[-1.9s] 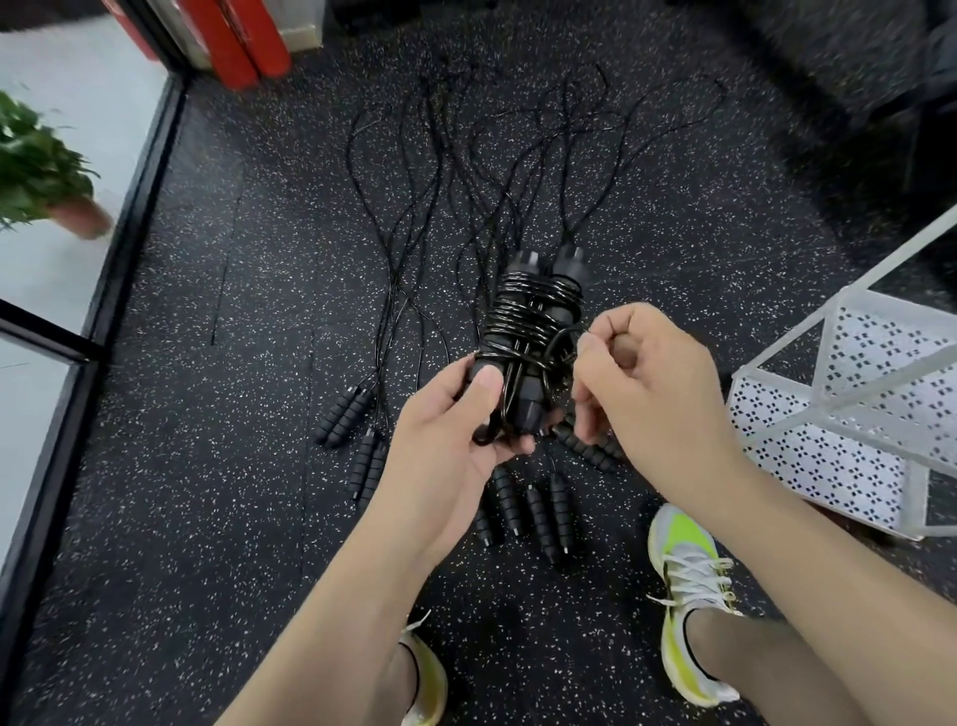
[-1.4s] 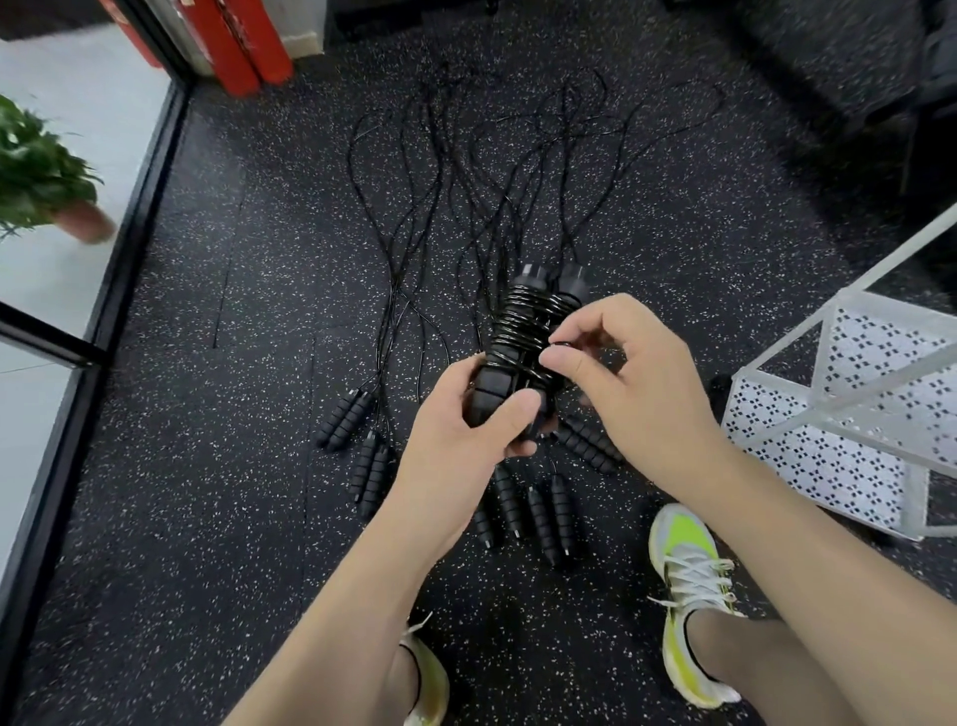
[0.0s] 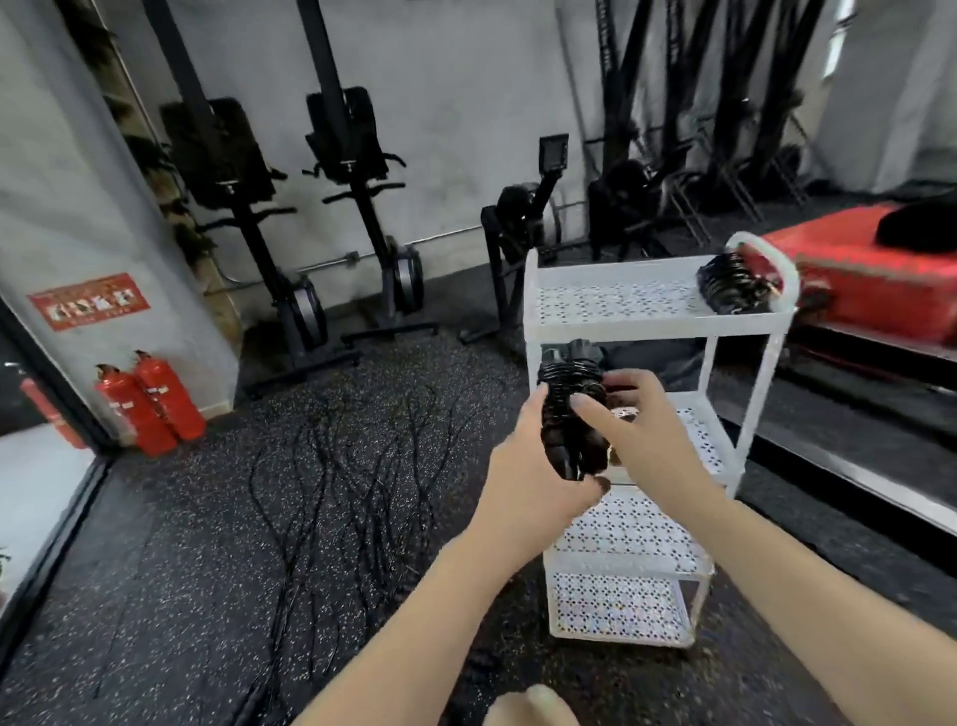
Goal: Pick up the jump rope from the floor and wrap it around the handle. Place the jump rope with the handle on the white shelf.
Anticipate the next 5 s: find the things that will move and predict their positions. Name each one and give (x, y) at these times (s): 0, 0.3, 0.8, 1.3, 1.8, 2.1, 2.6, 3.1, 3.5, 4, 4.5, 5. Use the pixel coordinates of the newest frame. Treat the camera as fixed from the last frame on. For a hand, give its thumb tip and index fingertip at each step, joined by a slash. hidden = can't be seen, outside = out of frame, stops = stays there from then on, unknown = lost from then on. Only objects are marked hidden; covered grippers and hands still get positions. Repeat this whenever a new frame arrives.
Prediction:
black jump rope with foam handles: (573, 407) (683, 305) (683, 261) (686, 275) (684, 283) (684, 283) hidden hidden hidden hidden hidden hidden
black jump rope with foam handles: hidden hidden hidden hidden hidden (408, 645) (408, 645) (408, 645) (320, 628) (315, 616) (289, 566) (261, 573)
left hand: (602, 478)/(545, 382) (720, 360)/(664, 279) (703, 295)/(670, 260) (718, 309)/(691, 291) (603, 357)/(613, 337) (432, 494)/(444, 468) (320, 642)/(325, 627) (338, 658)/(335, 647) (359, 679)/(341, 660) (350, 677)/(325, 648) (346, 608)/(318, 592) (325, 609)/(295, 576)
right hand: (575, 395)/(601, 379) (686, 296)/(709, 289) (702, 265)/(704, 277) (704, 283)/(707, 291) (623, 334)/(605, 332) (459, 480)/(444, 473) (368, 637)/(368, 629) (363, 654)/(363, 653) (374, 670)/(373, 670) (377, 672)/(375, 672) (365, 626)/(368, 621) (344, 581)/(334, 534)

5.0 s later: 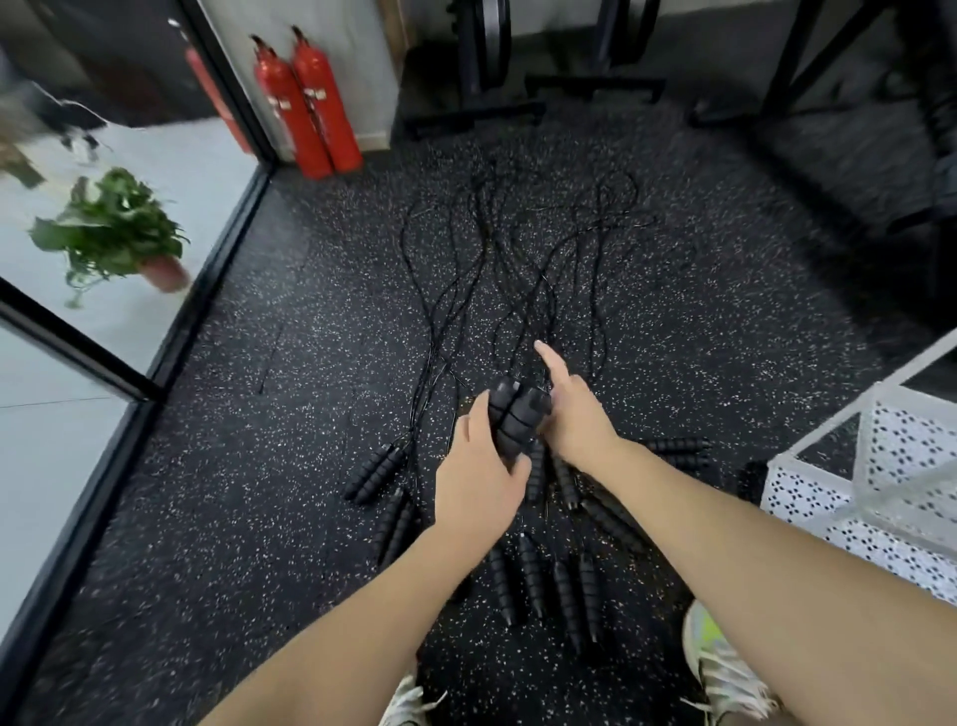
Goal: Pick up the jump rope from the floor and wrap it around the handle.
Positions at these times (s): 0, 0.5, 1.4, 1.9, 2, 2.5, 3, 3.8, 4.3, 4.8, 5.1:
black jump rope with foam handles: (513, 422) (459, 569) (471, 453) (490, 419) (491, 415) (454, 381) (514, 411) (469, 388) (532, 436) (572, 437) (484, 395)
left hand: (523, 450)/(485, 388) (514, 502)/(472, 432) (527, 455)/(517, 412) (520, 457)/(528, 423) (520, 443)/(533, 410) (487, 405)/(495, 367) (540, 455)/(546, 417) (499, 411)/(507, 364) (555, 490)/(593, 427) (536, 486)/(566, 414) (532, 371)/(529, 373)
right hand: (541, 414)/(539, 344) (519, 422)/(518, 446) (537, 465)/(528, 469) (560, 366)/(538, 386) (586, 352)/(528, 375) (530, 406)/(509, 400) (580, 340)/(568, 350) (537, 442)/(530, 457) (624, 398)/(634, 333) (614, 402)/(594, 393) (584, 393)/(558, 400)

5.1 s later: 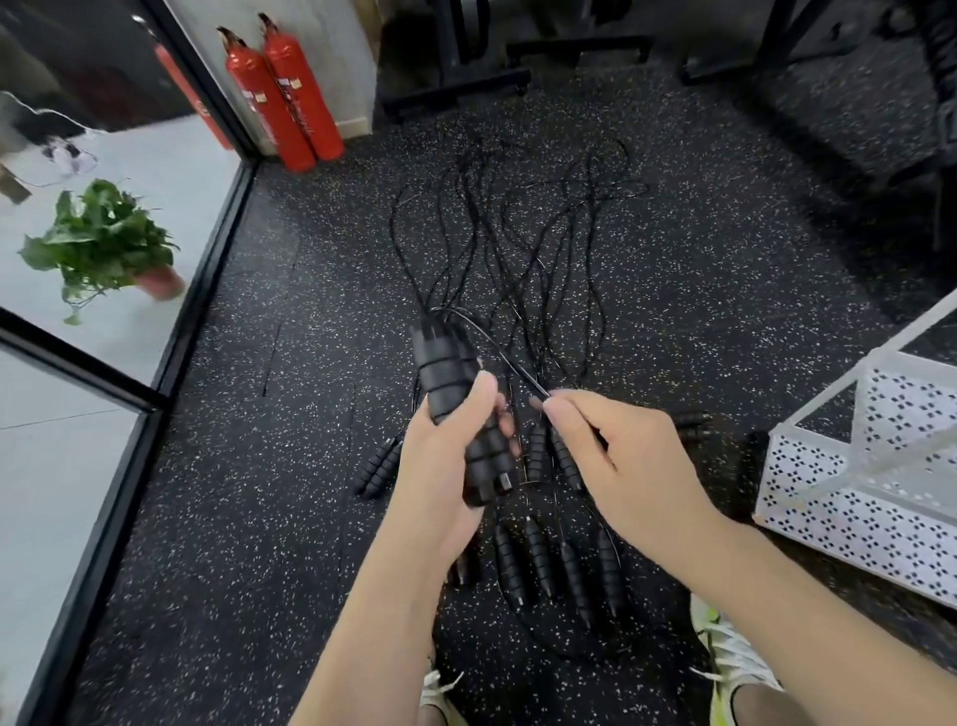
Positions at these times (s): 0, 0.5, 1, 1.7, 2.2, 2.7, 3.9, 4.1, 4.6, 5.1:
black jump rope with foam handles: (462, 407) (432, 400) (424, 407) (527, 422) (566, 499) (565, 497) (518, 450) (514, 457) (567, 505) (579, 506)
left hand: (508, 381)/(504, 383) (478, 398)/(470, 365) (470, 385)/(455, 364) (601, 407)/(571, 387) (575, 539)/(567, 442) (568, 527)/(549, 482) (508, 483)/(493, 447) (492, 484)/(476, 441) (540, 511)/(553, 455) (533, 521)/(563, 465)
right hand: (558, 402)/(535, 406) (514, 456)/(497, 410) (500, 472)/(492, 438) (608, 390)/(601, 465) (575, 439)/(615, 489) (572, 436)/(615, 490) (554, 462)/(547, 483) (546, 492)/(559, 500) (577, 496)/(584, 484) (600, 457)/(595, 459)

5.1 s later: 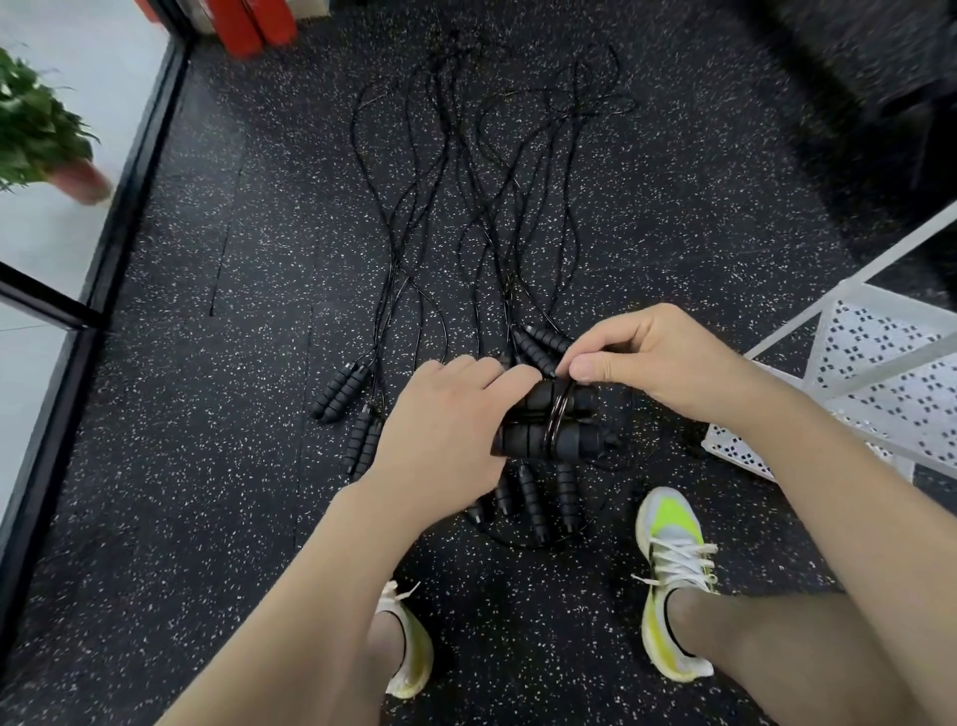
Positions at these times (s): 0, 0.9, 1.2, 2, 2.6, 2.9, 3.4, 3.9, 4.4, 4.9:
black jump rope with foam handles: (538, 419) (486, 363) (479, 370) (549, 421) (547, 411) (531, 379) (497, 349) (511, 343) (477, 348) (512, 401)
left hand: (490, 436)/(525, 379) (466, 394)/(458, 344) (458, 398)/(446, 352) (520, 431)/(531, 385) (505, 416)/(529, 368) (511, 398)/(520, 338) (491, 387)/(478, 318) (516, 396)/(489, 325) (463, 386)/(459, 316) (472, 420)/(511, 353)
right hand: (564, 368)/(558, 370) (509, 393)/(512, 425) (495, 428)/(517, 455) (560, 372)/(563, 363) (566, 352)/(553, 367) (549, 365)/(537, 362) (488, 400)/(484, 394) (515, 342)/(528, 392) (491, 423)/(486, 370) (530, 403)/(535, 390)

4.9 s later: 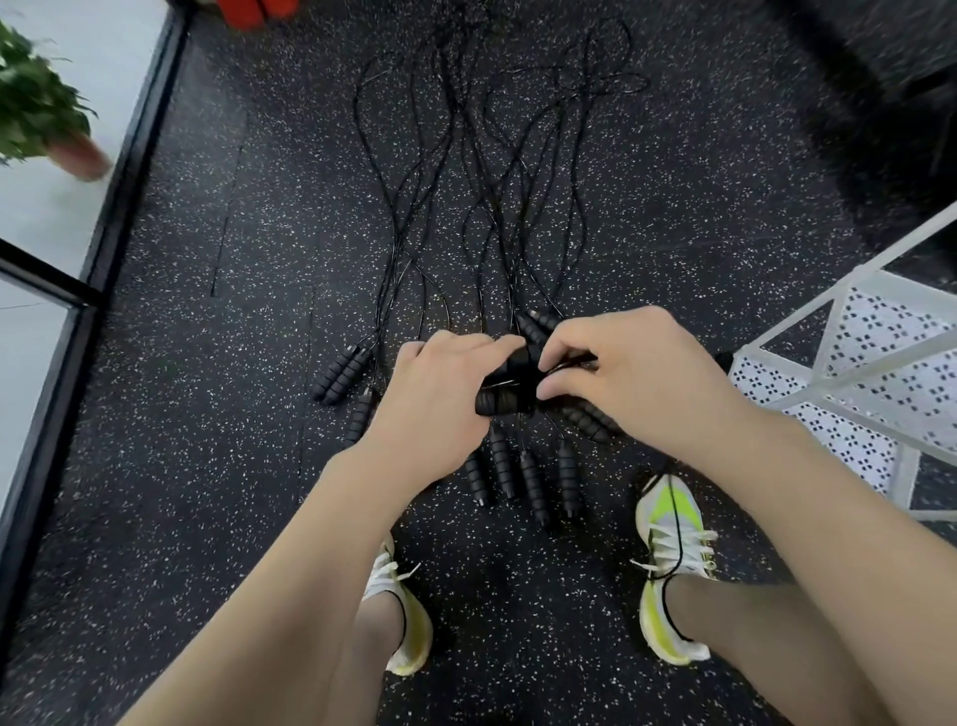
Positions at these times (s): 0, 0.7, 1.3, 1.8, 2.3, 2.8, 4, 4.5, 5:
black jump rope with foam handles: (517, 383) (549, 403) (500, 313) (481, 329) (531, 395) (553, 414) (505, 317) (503, 336) (558, 419)
left hand: (477, 403)/(517, 335) (495, 426)/(555, 353) (497, 372)/(499, 280) (466, 372)/(473, 305) (494, 422)/(525, 345) (513, 441)/(549, 363) (510, 369)/(488, 335) (487, 384)/(477, 354) (503, 432)/(540, 372)
right hand: (537, 386)/(542, 372) (575, 346)/(568, 343) (525, 355)/(513, 391) (512, 411)/(497, 383) (543, 382)/(549, 371) (554, 371)/(554, 364) (531, 370)/(518, 377) (528, 375)/(510, 355) (562, 372)/(561, 365)

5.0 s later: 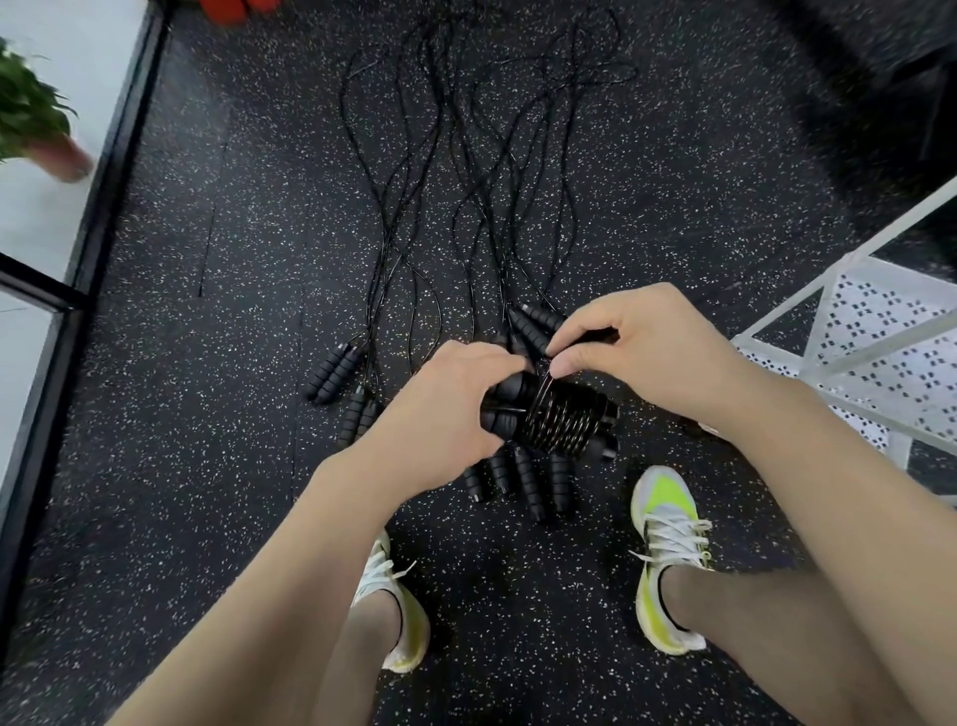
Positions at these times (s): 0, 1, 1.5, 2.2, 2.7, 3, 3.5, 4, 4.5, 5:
black jump rope with foam handles: (544, 415) (556, 324) (498, 297) (501, 378) (552, 425) (565, 335) (525, 283) (537, 289) (521, 287) (486, 267)
left hand: (490, 429)/(527, 367) (538, 390)/(529, 291) (511, 343)/(452, 264) (489, 426)/(507, 344) (498, 465)/(531, 376) (499, 414)/(512, 323) (510, 343)/(477, 246) (530, 370)/(511, 284) (533, 374)/(486, 306) (506, 332)/(455, 277)
right hand: (547, 367)/(546, 360) (565, 362)/(564, 379) (511, 356)/(516, 386) (518, 386)/(512, 377) (545, 360)/(532, 357) (589, 361)/(563, 360) (505, 368)/(524, 388) (514, 303)/(542, 371) (504, 325)/(522, 371) (558, 339)/(522, 305)

